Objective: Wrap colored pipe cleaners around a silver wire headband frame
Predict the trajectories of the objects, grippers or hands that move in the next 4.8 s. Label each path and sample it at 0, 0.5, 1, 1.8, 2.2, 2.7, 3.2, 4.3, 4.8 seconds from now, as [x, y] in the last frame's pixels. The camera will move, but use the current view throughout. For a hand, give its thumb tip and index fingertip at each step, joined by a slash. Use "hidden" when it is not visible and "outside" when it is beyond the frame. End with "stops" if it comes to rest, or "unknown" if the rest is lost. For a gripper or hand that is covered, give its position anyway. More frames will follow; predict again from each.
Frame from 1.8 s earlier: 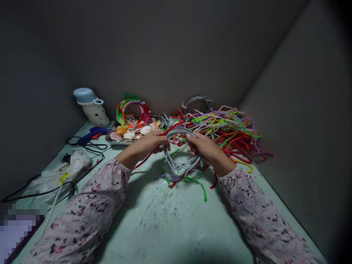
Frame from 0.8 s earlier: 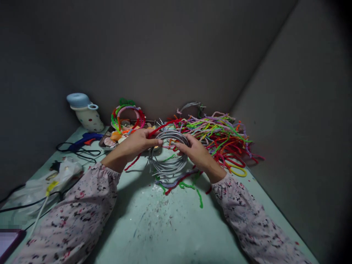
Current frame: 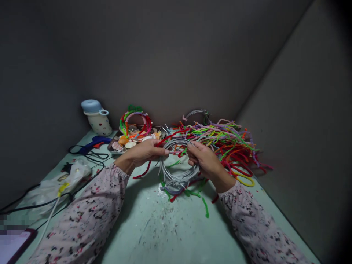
bundle of silver wire headband frames: [179, 160] [182, 158] [185, 157] [203, 141] [176, 128] [171, 129] [173, 132] stops
long red pipe cleaner: [159, 144] [163, 146] [165, 146] [146, 141] [136, 134] [137, 132] [142, 136] [142, 135] [168, 147]
small tangle of green, lavender and red pipe cleaners: [185, 191] [185, 191] [185, 191] [185, 191] [185, 191] [185, 191] [185, 191] [193, 174] [193, 178]
left hand: [171, 154]/[172, 151] [173, 151]/[173, 153] [174, 149]/[173, 155] [154, 129]/[160, 132] [141, 119]/[149, 125] [144, 122]/[149, 127] [149, 125]/[153, 130] [151, 126]/[154, 129] [172, 141]/[179, 149]
right hand: [187, 144]/[188, 149] [189, 144]/[192, 148] [192, 142]/[197, 147] [219, 128]/[224, 136] [186, 113]/[190, 120] [177, 121]/[177, 122] [176, 124]/[178, 121] [206, 166]/[206, 168] [202, 148]/[194, 149]

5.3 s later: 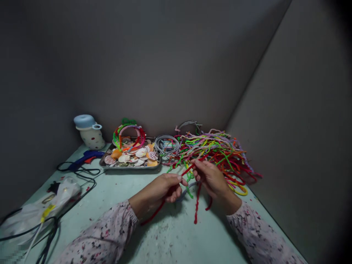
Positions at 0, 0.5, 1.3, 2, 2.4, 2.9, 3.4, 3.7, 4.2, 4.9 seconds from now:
long red pipe cleaner: [179, 180] [198, 159] [191, 150] [193, 156] [210, 170] [235, 190] [229, 197] [227, 200] [225, 202] [219, 203]
single silver wire headband frame: hidden hidden [168, 132] [163, 128] [179, 131] [161, 170] [170, 175] [184, 173] [185, 168] [183, 165]
left hand: [183, 178]/[187, 186] [175, 171]/[178, 181] [170, 173]/[173, 176] [173, 151]/[175, 149] [178, 157]/[181, 153] [174, 180]/[178, 181] [182, 190]/[186, 186] [182, 189]/[186, 183] [181, 186]/[184, 181] [178, 184]/[178, 180]
right hand: [196, 160]/[191, 164] [187, 138]/[187, 144] [177, 141]/[176, 140] [173, 142]/[170, 142] [190, 155]/[186, 156] [196, 175]/[198, 165] [198, 178]/[192, 174] [193, 180]/[186, 176] [192, 182]/[182, 175] [187, 184]/[183, 182]

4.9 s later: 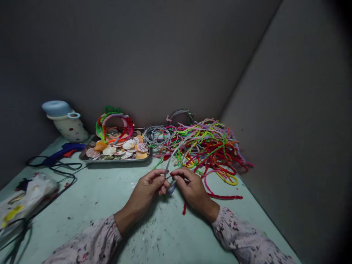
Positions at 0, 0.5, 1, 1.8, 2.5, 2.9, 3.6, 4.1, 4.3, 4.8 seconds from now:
long red pipe cleaner: [209, 195] [205, 194] [213, 173] [214, 207] [213, 204] [213, 207] [199, 216] [214, 207] [207, 212] [194, 219]
single silver wire headband frame: [172, 156] [175, 169] [160, 157] [184, 175] [186, 172] [185, 174] [182, 179] [182, 174] [181, 172] [176, 170]
left hand: [166, 177]/[167, 172] [168, 179]/[169, 179] [159, 168]/[158, 167] [168, 178]/[171, 177] [170, 181]/[173, 179] [169, 179]/[171, 179] [164, 175]/[164, 177] [167, 177]/[166, 178] [164, 176]/[163, 178] [164, 178]/[164, 182]
right hand: [176, 177]/[172, 175] [172, 181]/[171, 177] [169, 206]/[161, 197] [171, 180]/[169, 180] [173, 178]/[172, 179] [172, 178]/[170, 180] [170, 183]/[168, 177] [173, 178]/[169, 181] [169, 184]/[164, 180] [171, 191]/[164, 182]

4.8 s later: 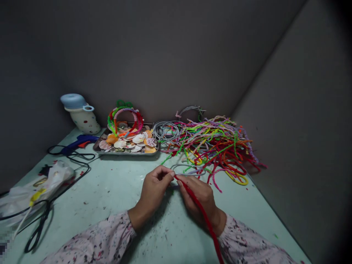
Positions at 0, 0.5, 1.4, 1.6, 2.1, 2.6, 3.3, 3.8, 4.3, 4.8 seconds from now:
long red pipe cleaner: [205, 215] [202, 213] [257, 194] [257, 199] [260, 177] [242, 167] [218, 143] [221, 131] [203, 136] [191, 139]
single silver wire headband frame: [186, 166] [178, 161] [179, 161] [179, 162] [177, 160] stops
left hand: [174, 173]/[173, 176] [176, 175]/[178, 179] [179, 181]/[184, 187] [180, 183]/[185, 186] [180, 183]/[184, 182] [179, 183]/[183, 185] [176, 185]/[178, 189] [177, 184]/[179, 185] [177, 185]/[184, 180] [179, 186]/[184, 179]
right hand: [181, 186]/[174, 176] [184, 183]/[177, 175] [182, 174]/[177, 174] stops

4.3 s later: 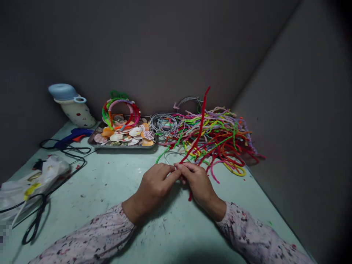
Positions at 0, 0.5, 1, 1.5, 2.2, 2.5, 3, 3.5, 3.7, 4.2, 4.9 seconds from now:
long red pipe cleaner: [201, 126] [189, 130] [181, 133] [171, 138] [170, 141] [166, 142] [169, 140] [183, 135] [183, 134] [177, 144] [177, 145]
single silver wire headband frame: [173, 153] [173, 152] [173, 152] [173, 151] [181, 156] [188, 154] [198, 151] [200, 145] [200, 144] [200, 144] [192, 147]
left hand: [175, 177]/[182, 172] [177, 178]/[182, 171] [178, 178]/[183, 170] [174, 173]/[178, 170] [176, 171]/[177, 168] [176, 169]/[175, 168] [175, 172]/[177, 171] [179, 174]/[179, 177] [178, 177]/[179, 177] [176, 177]/[179, 175] [174, 169]/[175, 172]
right hand: [178, 165]/[176, 172] [179, 164]/[173, 169] [180, 164]/[174, 167] [181, 169]/[179, 158] [179, 170]/[180, 169] [180, 171]/[176, 165] [183, 172]/[178, 170] [186, 171]/[182, 169] [186, 171]/[182, 169] [186, 169]/[182, 167] [182, 174]/[177, 173]

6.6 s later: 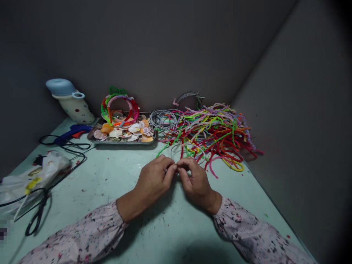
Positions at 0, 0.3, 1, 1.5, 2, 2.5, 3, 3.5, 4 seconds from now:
long red pipe cleaner: [182, 150] [182, 152] [182, 155] [182, 156] [182, 157] [176, 171] [208, 203] [206, 209] [217, 202]
single silver wire headband frame: [180, 145] [179, 155] [178, 153] [177, 154] [178, 154] [178, 138] [182, 151] [187, 151] [186, 152]
left hand: [173, 166]/[176, 170] [175, 167]/[174, 175] [172, 164]/[171, 172] [172, 168]/[171, 174] [174, 166]/[172, 174] [165, 151]/[165, 156] [173, 159]/[169, 167] [177, 163]/[174, 171] [177, 165]/[175, 174]
right hand: [182, 169]/[177, 166] [180, 170]/[175, 165] [183, 164]/[178, 161] [183, 167]/[176, 164] [183, 167]/[176, 163] [177, 175]/[174, 162] [186, 166]/[181, 162] [182, 174]/[175, 172] [181, 171]/[177, 171]

